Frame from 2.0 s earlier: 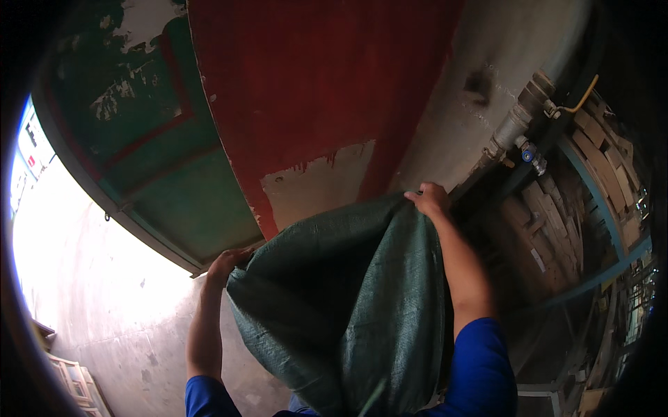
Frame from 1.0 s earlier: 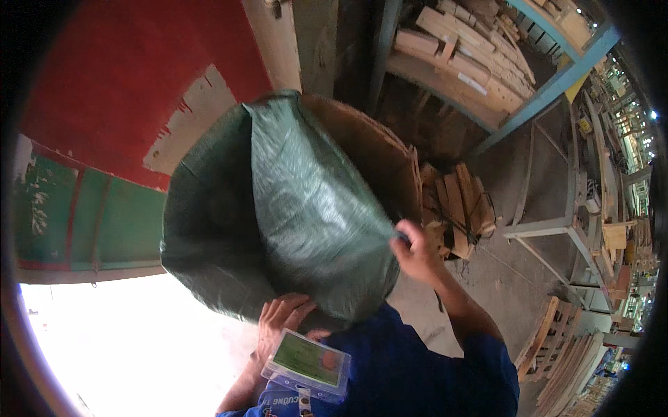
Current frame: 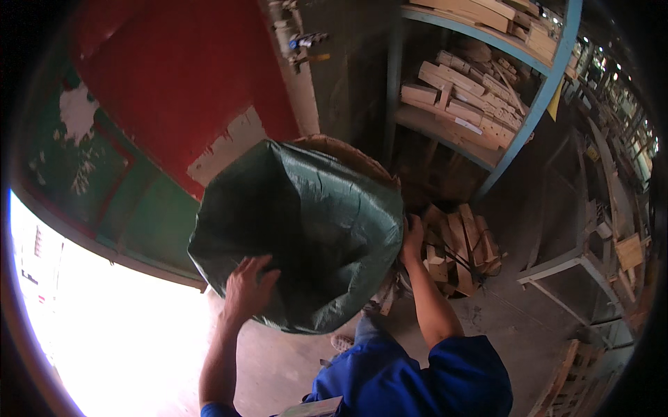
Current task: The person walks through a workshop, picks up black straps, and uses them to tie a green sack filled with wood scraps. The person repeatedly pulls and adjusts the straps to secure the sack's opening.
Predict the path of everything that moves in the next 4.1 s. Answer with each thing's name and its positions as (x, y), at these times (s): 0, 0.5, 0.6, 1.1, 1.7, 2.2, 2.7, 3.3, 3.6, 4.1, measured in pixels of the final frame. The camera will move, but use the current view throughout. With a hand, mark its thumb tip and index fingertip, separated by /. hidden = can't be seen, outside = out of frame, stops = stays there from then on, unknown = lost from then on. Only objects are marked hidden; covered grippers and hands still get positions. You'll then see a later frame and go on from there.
green woven sack: (300, 235) (315, 225) (313, 228) (316, 209) (303, 232) (303, 232) (303, 232) (303, 232) (303, 232) (302, 221)
black strap: (409, 222) (420, 204) (414, 201) (419, 186) (407, 258) (399, 278) (406, 332) (408, 342) (351, 309) (236, 221)
left hand: (277, 268)/(272, 254) (296, 143)/(303, 130) (299, 139)/(304, 129) (321, 123)/(318, 123) (291, 130)/(283, 132) (196, 222)/(186, 222) (222, 271)/(233, 270) (212, 264)/(229, 266) (196, 242)/(215, 243) (206, 241)/(217, 243)
right hand: (408, 214)/(409, 212) (411, 201)/(412, 202) (407, 198)/(409, 200) (411, 182)/(417, 186) (404, 217)/(404, 221) (387, 270)/(387, 261) (395, 271)/(399, 262) (412, 262)/(429, 255) (426, 235)/(449, 225) (229, 227)/(234, 225)

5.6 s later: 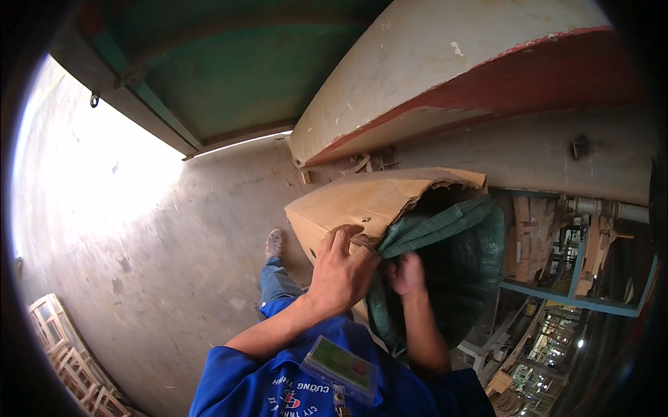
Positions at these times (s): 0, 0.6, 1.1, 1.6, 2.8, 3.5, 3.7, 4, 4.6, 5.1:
black strap: hidden hidden hidden hidden hidden (416, 256) (421, 260) (426, 266) (423, 267) hidden
left hand: (374, 260)/(372, 246) (382, 260)/(381, 254) (387, 256)/(384, 254) (394, 261)/(380, 238) (396, 244)/(390, 244) (412, 260)/(404, 258) (411, 253)/(398, 257) (412, 251)/(395, 258) (412, 261)/(403, 256) (412, 260)/(408, 254)
right hand: (402, 238)/(391, 240) (392, 240)/(380, 231) (372, 236)/(368, 225) (365, 243)/(358, 232) (396, 252)/(393, 239) (404, 255)/(403, 247) (407, 261)/(407, 258) (410, 267)/(412, 266) (413, 267)/(420, 255) (417, 266)/(419, 259)

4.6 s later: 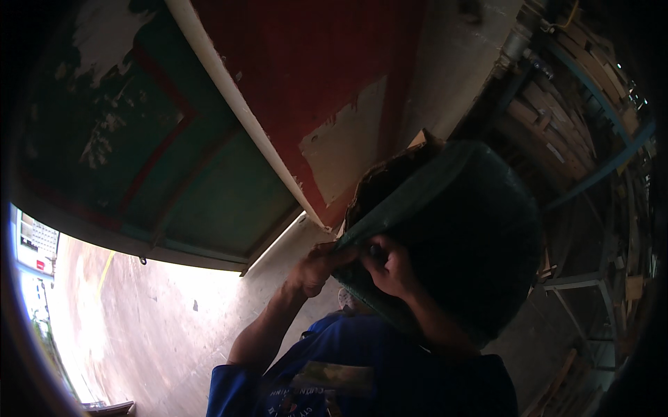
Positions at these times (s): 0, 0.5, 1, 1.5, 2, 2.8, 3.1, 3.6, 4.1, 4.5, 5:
green woven sack: (446, 240) (446, 243) (445, 242) (441, 244) (438, 245) (438, 245) (437, 244) (433, 244) (434, 247) stops
black strap: (377, 251) hidden hidden hidden hidden (369, 250) (366, 244) (365, 246) (360, 243) (349, 236) (335, 227)
left hand: (352, 253)/(359, 253) (350, 252)/(359, 249) (360, 268)/(353, 246) (359, 268)/(355, 250) (349, 252)/(344, 245) (344, 249)/(343, 244) (347, 249)/(346, 242) (349, 251)/(352, 246) (350, 251)/(354, 248) (349, 249)/(350, 240) (316, 229)/(320, 223)

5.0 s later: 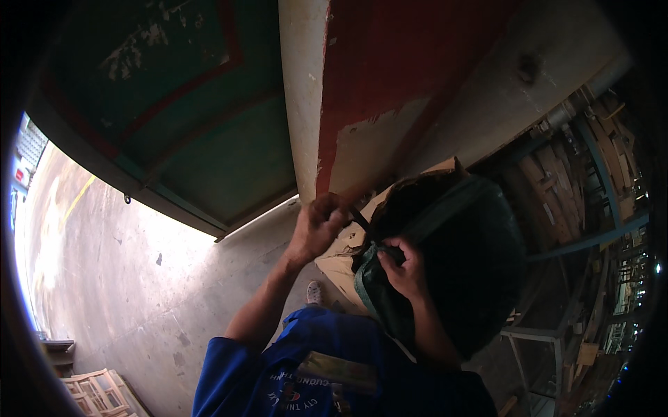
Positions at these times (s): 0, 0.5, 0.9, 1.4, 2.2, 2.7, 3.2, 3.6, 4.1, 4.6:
green woven sack: (445, 269) (439, 269) (444, 269) (443, 266) (442, 266) (439, 264) (425, 264) (423, 271) (422, 270) (417, 269)
black strap: (362, 222) (371, 240) (366, 243) (364, 247) (360, 237) (356, 234) (325, 226) stops
left hand: (345, 218)/(349, 214) (357, 225)/(359, 227) (349, 238)/(349, 234) (349, 242)/(349, 236) (349, 240)/(349, 237) (345, 234)/(345, 236) (300, 224)/(306, 226) (350, 262)/(337, 263) (346, 262)/(350, 266) (341, 255)/(344, 260)
right hand: (380, 255)/(384, 242) (383, 249)/(384, 242) (373, 246)/(368, 238) (375, 244)/(370, 236) (373, 244)/(367, 238) (375, 242)/(376, 231) (389, 238)/(381, 232) (373, 228)/(364, 221) (365, 227)/(354, 221) (378, 214)/(374, 212)

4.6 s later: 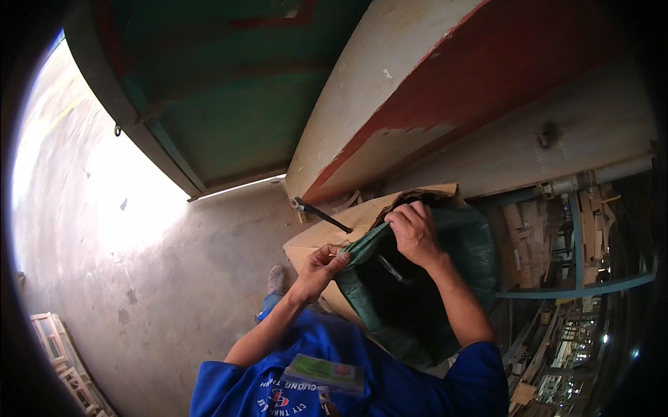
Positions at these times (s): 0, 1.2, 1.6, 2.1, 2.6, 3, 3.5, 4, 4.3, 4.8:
green woven sack: (417, 281) (426, 264) (416, 259) (413, 260) (418, 262) (413, 263) (403, 273) (415, 274) stops
black strap: (329, 219) (329, 219) (329, 219) (329, 219) (329, 219) (329, 219) (329, 219) (348, 245) (349, 213) (340, 206)
left hand: (345, 252)/(346, 257) (355, 258)/(351, 262) (355, 263)/(349, 266) (354, 263)/(347, 267) (354, 258)/(347, 264) (352, 256)/(347, 262) (331, 248)/(327, 257) (341, 241)/(335, 242) (354, 221)/(362, 222) (353, 225)/(354, 222)
right hand: (392, 221)/(390, 219) (454, 185)/(446, 177) (444, 186)/(442, 181) (434, 186)/(428, 181) (425, 186)/(415, 186) (410, 188)/(406, 190) (387, 197)/(396, 197) (385, 252)/(384, 236) (359, 226)/(366, 224) (349, 222)/(346, 215)

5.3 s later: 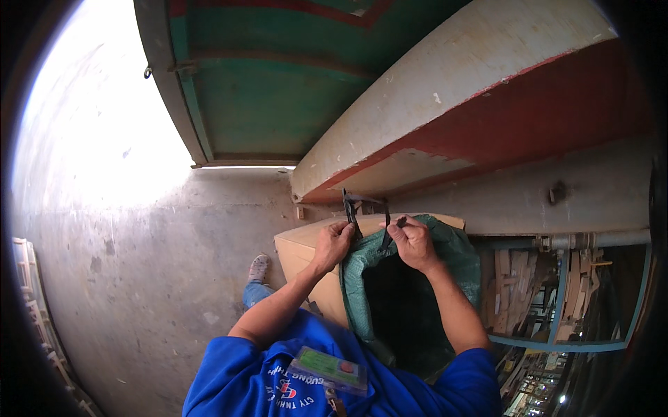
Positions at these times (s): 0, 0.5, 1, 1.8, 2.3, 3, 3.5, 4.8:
black strap: (365, 214) (356, 222) (309, 223) (367, 201) (370, 202) (361, 207) (368, 227) (387, 246)
left hand: (353, 224)/(357, 231) (328, 210)/(334, 215) (234, 176)/(237, 167) (354, 206)/(358, 211) (375, 214)/(388, 216) (362, 202)/(362, 212) (366, 228)/(373, 208) (366, 240)/(351, 246)
right hand: (391, 225)/(387, 226) (377, 218)/(389, 229) (375, 223)/(384, 231) (389, 154)/(378, 168) (332, 123)/(344, 137) (370, 218)/(371, 209) (374, 230)/(369, 235) (402, 237)/(405, 241)

